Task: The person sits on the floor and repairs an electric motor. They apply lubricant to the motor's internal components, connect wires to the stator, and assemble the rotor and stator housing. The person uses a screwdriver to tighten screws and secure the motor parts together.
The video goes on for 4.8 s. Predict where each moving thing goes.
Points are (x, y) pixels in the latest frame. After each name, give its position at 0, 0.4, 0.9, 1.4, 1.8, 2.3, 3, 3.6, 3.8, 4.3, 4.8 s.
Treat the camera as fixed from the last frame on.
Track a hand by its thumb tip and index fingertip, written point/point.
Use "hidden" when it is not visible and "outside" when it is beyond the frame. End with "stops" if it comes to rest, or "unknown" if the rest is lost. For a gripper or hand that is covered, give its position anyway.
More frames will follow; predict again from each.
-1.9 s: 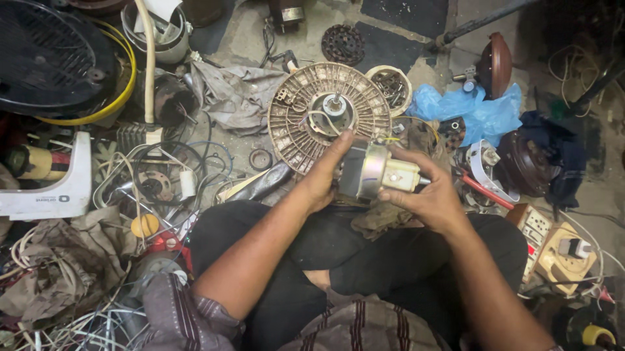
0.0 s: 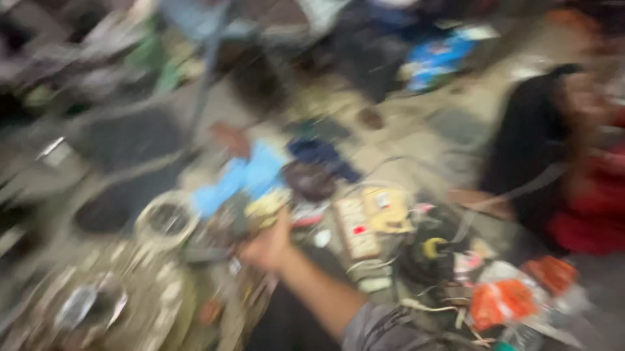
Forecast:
rotor with shaft and metal end cover: (90, 306) (87, 293) (92, 294) (67, 305) (56, 311) (41, 315) (90, 292) (98, 298) stops
oil bottle with red nozzle: (210, 311) (210, 311) (210, 311) (210, 311) (210, 311) (210, 311) (210, 311) (210, 311) (210, 311) (200, 301) (201, 273)
right hand: (280, 199)/(237, 203) (287, 202)/(241, 210) (287, 207)/(242, 213) (286, 207)/(240, 217) (270, 209)/(229, 220) (268, 215)/(233, 222) (268, 211)/(226, 219) (286, 207)/(237, 213) (289, 206)/(238, 210) (279, 210)/(233, 215) (288, 212)/(234, 217)

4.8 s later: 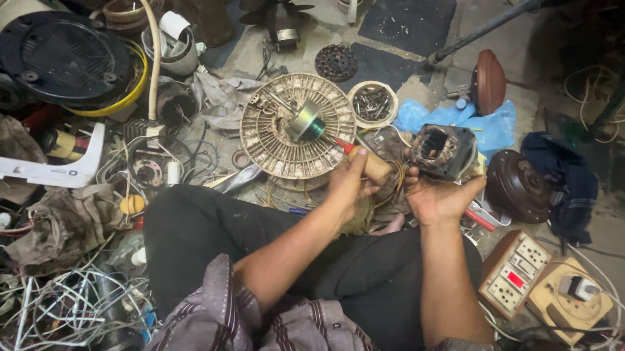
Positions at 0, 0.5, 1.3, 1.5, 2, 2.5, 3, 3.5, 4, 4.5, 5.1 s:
rotor with shaft and metal end cover: (307, 123) (307, 123) (307, 123) (307, 123) (307, 123) (307, 123) (307, 123) (307, 123) (307, 123) (311, 114) (325, 115)
oil bottle with red nozzle: (369, 163) (368, 163) (366, 164) (366, 164) (366, 165) (346, 171) (256, 130) (261, 142) stops
left hand: (361, 152)/(369, 158) (359, 152)/(367, 158) (357, 151)/(365, 160) (357, 151)/(366, 160) (360, 154)/(366, 162) (353, 166)/(341, 164) (270, 137)/(250, 121) (277, 162)/(251, 150) (331, 162)/(331, 136) (317, 140)/(328, 116) (334, 119)/(324, 115)

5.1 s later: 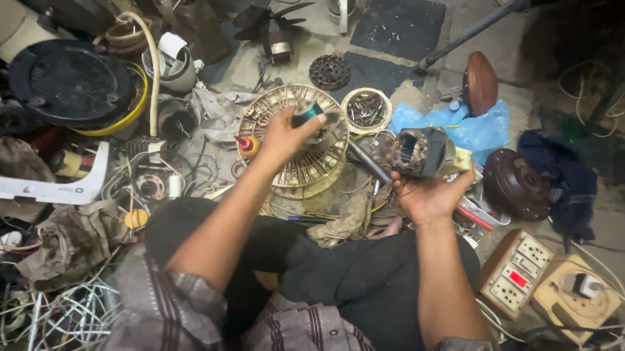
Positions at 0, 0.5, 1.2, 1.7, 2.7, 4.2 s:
motor stator housing with cream gearbox: (427, 153) (417, 158) (390, 146) (386, 144) (385, 147) (387, 121)
rotor with shaft and metal end cover: (312, 119) (319, 143) (328, 150) (325, 146) (320, 151) (332, 159)
left hand: (322, 123)/(314, 120) (318, 136)/(314, 138) (331, 149)/(319, 139) (329, 149)/(312, 139) (324, 158)/(299, 145) (304, 177)/(281, 165)
right hand: (476, 162)/(424, 141) (468, 164)/(415, 146) (427, 155)/(383, 136) (429, 147)/(379, 127) (429, 147)/(380, 129) (434, 132)/(389, 106)

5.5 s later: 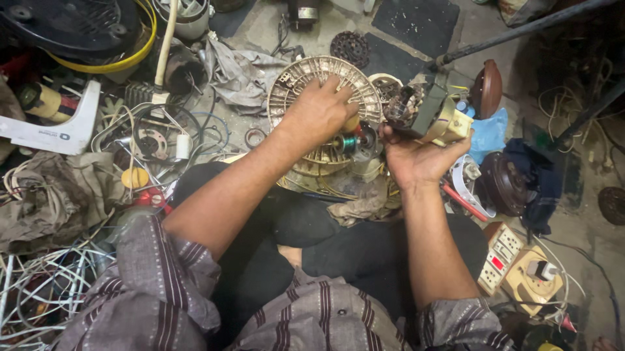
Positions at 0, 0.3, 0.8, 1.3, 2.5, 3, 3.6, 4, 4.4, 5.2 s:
motor stator housing with cream gearbox: (430, 113) (428, 113) (426, 115) (424, 113) (451, 122) (451, 132) (429, 141) (446, 151) (465, 179) (455, 168)
rotor with shaft and metal end cover: (357, 142) (357, 142) (357, 142) (357, 142) (348, 137) (363, 148) (363, 154) (352, 140) (345, 139) (354, 135)
oil bottle with red nozzle: (350, 122) (350, 122) (328, 110) (285, 99) (300, 105) stops
left hand: (338, 119)/(344, 108) (339, 117)/(345, 110) (320, 117)/(325, 100) (303, 108)/(282, 92) (344, 154)/(336, 129) (343, 145)/(355, 154) (352, 161)/(358, 157) (347, 154)/(345, 145) (345, 157)/(328, 130) (343, 142)/(338, 126)
right hand: (475, 131)/(427, 101) (474, 129)/(429, 101) (473, 130)/(428, 102) (472, 129)/(428, 100) (498, 136)/(452, 101) (507, 144)/(455, 104) (487, 129)/(427, 106) (512, 155)/(448, 121) (508, 183)/(469, 149) (494, 181)/(451, 153)

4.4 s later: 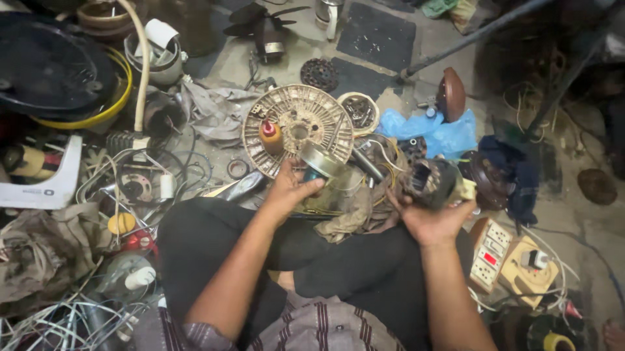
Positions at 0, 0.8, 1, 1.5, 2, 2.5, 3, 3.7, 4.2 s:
motor stator housing with cream gearbox: (436, 185) (426, 176) (419, 177) (415, 183) (424, 186) (413, 182) (411, 182) (409, 181) (405, 182)
rotor with shaft and metal end cover: (318, 163) (325, 159) (326, 156) (387, 147) (399, 170) (406, 166) (400, 165) (387, 160) (381, 161)
left hand: (320, 181)/(302, 156) (315, 167)/(309, 152) (333, 169)/(328, 152) (404, 175)/(372, 130) (408, 189)/(382, 145) (402, 198)/(385, 142) (383, 146)/(388, 155) (368, 139)/(374, 149) (356, 139)/(364, 150)
right hand: (476, 184)/(434, 157) (464, 183)/(420, 161) (457, 184)/(415, 162) (433, 183)/(403, 166) (436, 179)/(407, 155) (439, 188)/(404, 162) (439, 186)/(410, 162) (440, 188)/(409, 166) (439, 191)/(405, 168)

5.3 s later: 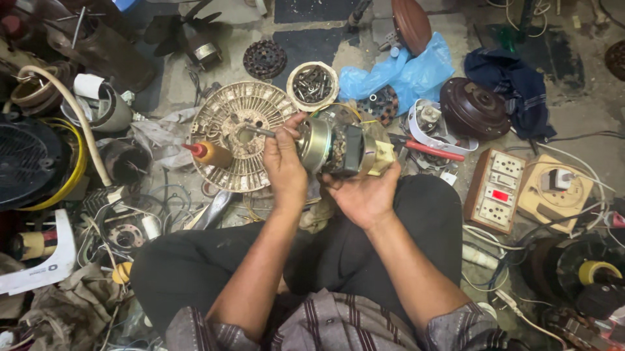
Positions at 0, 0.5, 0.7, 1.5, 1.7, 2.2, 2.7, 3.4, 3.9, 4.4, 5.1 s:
motor stator housing with cream gearbox: (357, 150) (360, 148) (358, 149) (360, 155) (362, 157) (362, 156) (361, 160) (359, 166) (319, 201) (317, 212) (301, 210)
rotor with shaft and metal end cover: (313, 144) (321, 144) (317, 143) (324, 159) (329, 159) (329, 156) (325, 160) (328, 174) (294, 222) (311, 234) (328, 219)
left hand: (282, 131)/(297, 139) (291, 132)/(302, 138) (288, 128)/(302, 130) (304, 181)/(277, 144) (292, 162)/(294, 144) (309, 170)/(297, 129) (347, 192)/(313, 123) (271, 160)/(297, 145) (285, 189)/(309, 195) (295, 208)/(318, 210) (293, 201)/(304, 187)
right hand: (395, 154)/(348, 143) (394, 150)/(346, 136) (395, 154)/(345, 141) (385, 149)/(340, 138) (384, 149)/(338, 139) (389, 154)/(341, 142) (389, 151)/(342, 139) (374, 157)/(328, 153) (342, 188)/(299, 208) (348, 214)/(350, 219) (304, 254)/(326, 190)

